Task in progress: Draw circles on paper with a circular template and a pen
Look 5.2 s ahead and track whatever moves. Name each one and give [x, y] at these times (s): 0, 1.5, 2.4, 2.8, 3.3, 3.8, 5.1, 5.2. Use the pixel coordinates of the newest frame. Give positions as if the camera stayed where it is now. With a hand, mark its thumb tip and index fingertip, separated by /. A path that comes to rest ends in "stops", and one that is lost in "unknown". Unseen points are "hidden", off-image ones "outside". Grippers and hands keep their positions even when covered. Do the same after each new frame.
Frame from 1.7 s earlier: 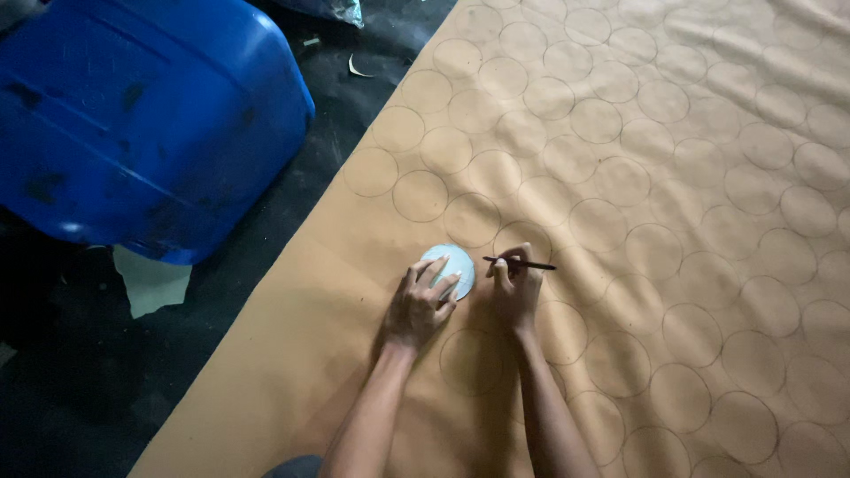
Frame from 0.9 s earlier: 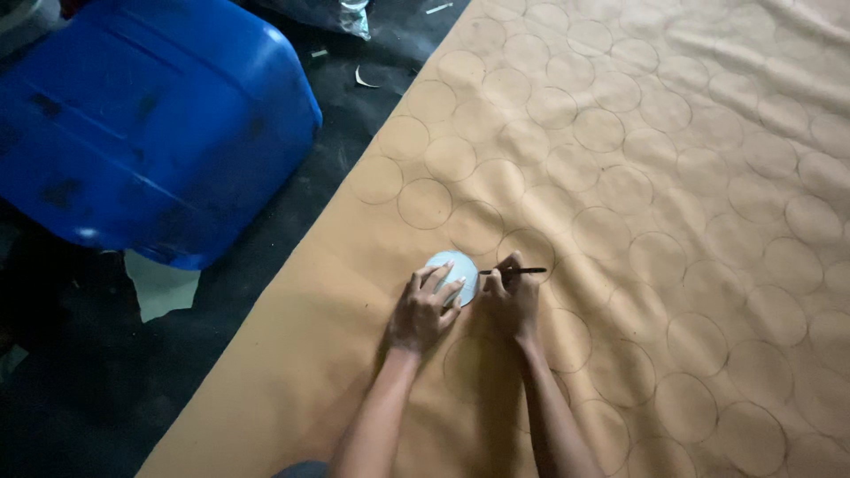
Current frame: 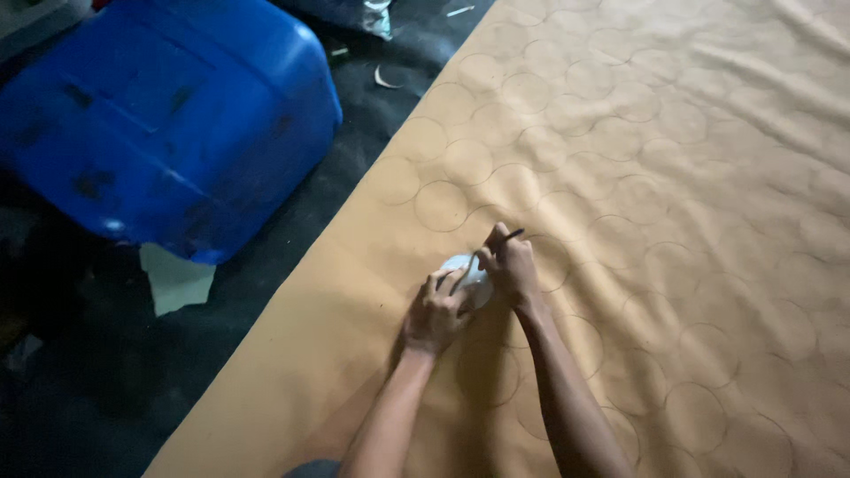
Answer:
dark pen: [501, 243] [514, 304] [482, 235] [429, 252] [453, 224] [491, 230] [440, 332] [447, 384]
left hand: [473, 315]/[472, 302] [467, 280]/[470, 272] [474, 294]/[477, 279] [481, 302]/[484, 305] [485, 294]/[485, 294] [469, 286]/[471, 289] [462, 290]/[469, 275] [466, 282]/[471, 280]
right hand: [483, 257]/[489, 256] [499, 311]/[498, 313] [468, 247]/[471, 245] [425, 281]/[432, 278] [445, 249]/[447, 249] [477, 249]/[484, 247] [436, 332]/[428, 324] [437, 376]/[427, 366]

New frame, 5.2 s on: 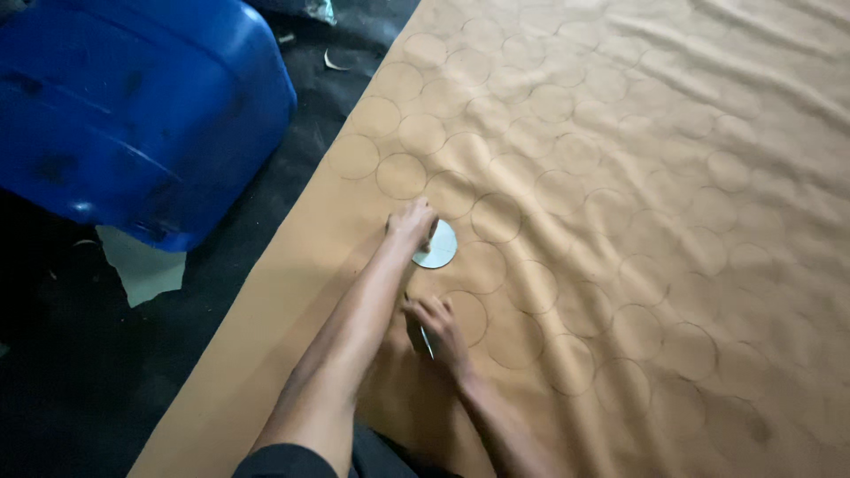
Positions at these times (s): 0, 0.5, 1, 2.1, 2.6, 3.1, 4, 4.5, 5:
pale blue circular template: [433, 243] [432, 243] [432, 243] [408, 294] stops
dark pen: [424, 335] [468, 356] [464, 357] [466, 355] [466, 357] [469, 355] [476, 302] stops
left hand: [432, 245]/[436, 243] [433, 257]/[436, 246] [431, 264]/[435, 252] [419, 331]/[414, 305] [414, 325]/[415, 302] stops
right hand: [414, 330]/[403, 320] [458, 377]/[455, 375] [459, 378]/[454, 373] [457, 387]/[453, 376] [454, 383]/[454, 375] [460, 381]/[455, 374] [462, 301]/[459, 297] [459, 306]/[456, 308] [459, 306]/[454, 310]

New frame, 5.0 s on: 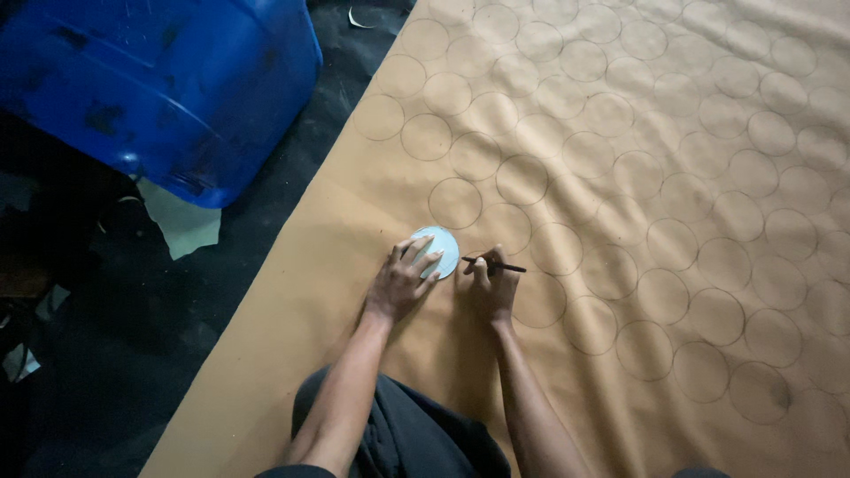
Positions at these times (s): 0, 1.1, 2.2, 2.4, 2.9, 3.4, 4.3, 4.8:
dark pen: [494, 264] [491, 264] [490, 264] [487, 260] [465, 217] [486, 250] [478, 225] [433, 209]
right hand: [482, 267]/[477, 270] [477, 268]/[474, 276] [475, 264]/[470, 275] [476, 262]/[471, 268] [449, 224]/[449, 232] [475, 259]/[474, 268] [466, 238]/[466, 242] [425, 227]/[426, 224]

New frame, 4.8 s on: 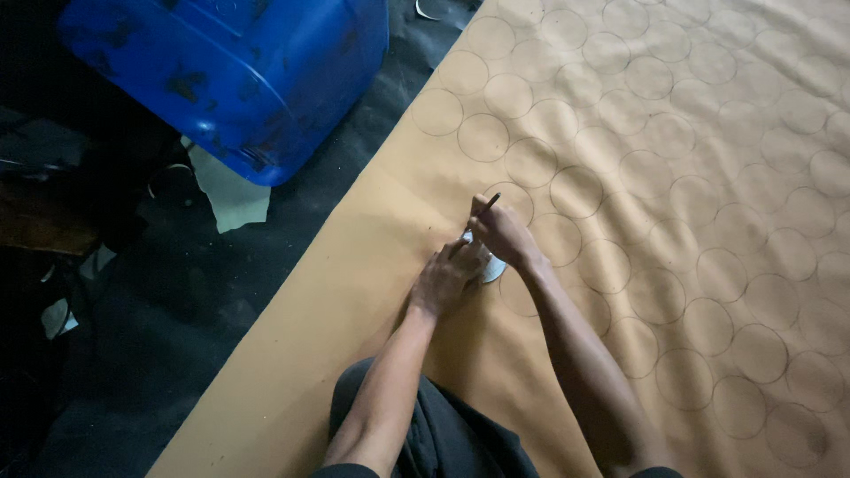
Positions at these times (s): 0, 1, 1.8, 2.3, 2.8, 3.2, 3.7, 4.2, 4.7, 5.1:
pale blue circular template: [481, 256] [480, 255] [482, 255] [476, 252] [475, 253] [475, 247] [476, 240] [419, 228] [440, 206] [460, 183]
dark pen: [483, 212] [508, 276] [523, 283] [528, 236] [477, 212] [446, 242] [449, 247] [549, 330] [520, 326] [521, 322]
left hand: [482, 284]/[478, 272] [496, 234]/[495, 236] [485, 249]/[485, 255] [499, 265]/[496, 267] [503, 276]/[502, 269] [485, 288]/[492, 291] [501, 283]/[490, 268] [426, 255]/[438, 239] [448, 232]/[455, 213] [471, 206]/[475, 191]
right hand: [472, 230]/[474, 227] [491, 286]/[493, 283] [504, 290]/[501, 292] [509, 250]/[515, 253] [466, 232]/[471, 227] [441, 261]/[455, 260] [451, 271]/[456, 262] [542, 355]/[536, 334] [522, 364]/[501, 328] [512, 359]/[505, 328]

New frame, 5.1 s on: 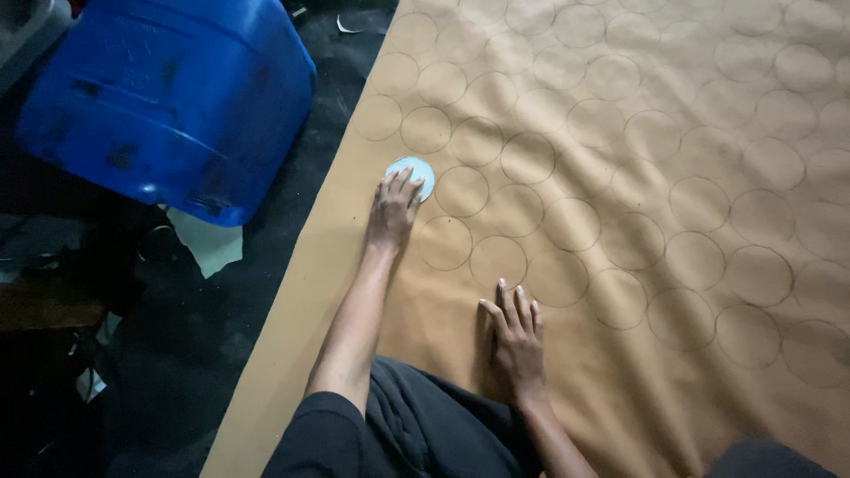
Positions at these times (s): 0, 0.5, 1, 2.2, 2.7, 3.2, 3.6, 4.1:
dark pen: [501, 300] [500, 301] [501, 301] [499, 177] [472, 176] [466, 177] [459, 161] [433, 134]
right hand: [501, 338]/[485, 310] [497, 332]/[486, 309] [498, 334]/[486, 311] [481, 182]/[474, 176] [458, 184]/[456, 186] [455, 187]/[456, 188] [448, 172]/[450, 179] [421, 146]/[425, 150]

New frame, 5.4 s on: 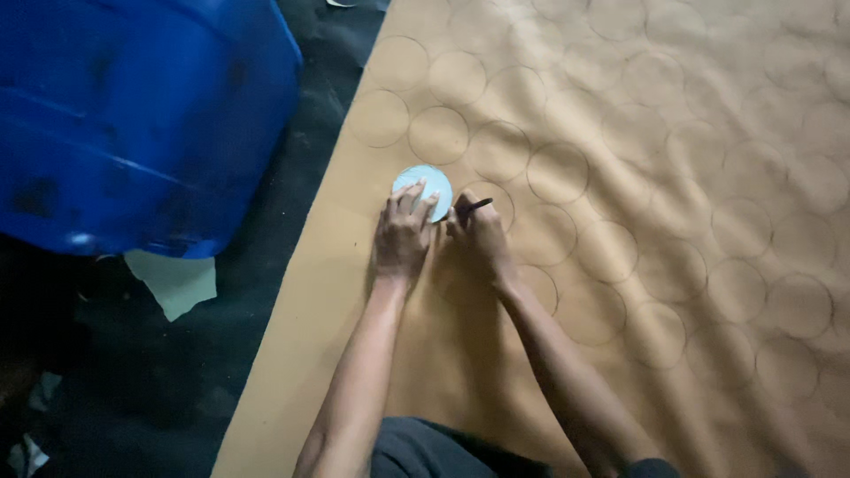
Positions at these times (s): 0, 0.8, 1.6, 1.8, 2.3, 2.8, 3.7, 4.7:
pale blue circular template: [422, 194] [424, 195] [421, 196] [423, 198] [419, 197] [418, 194] [414, 186] [398, 266]
dark pen: [466, 210] [427, 224] [468, 178] [468, 166] [448, 142] [405, 147] [378, 206] [475, 344]
left hand: [432, 222]/[439, 204] [422, 222]/[435, 199] [423, 205]/[432, 205] [426, 207]/[432, 210] [442, 203]/[440, 193] [446, 214]/[448, 188] [441, 205]/[445, 217] [403, 303]/[416, 284]
right hand: [453, 218]/[458, 224] [410, 234]/[416, 235] [451, 194]/[461, 201] [455, 185]/[460, 188] [434, 156]/[439, 163] [391, 163]/[393, 162] [392, 226]/[402, 222] [477, 369]/[456, 347]

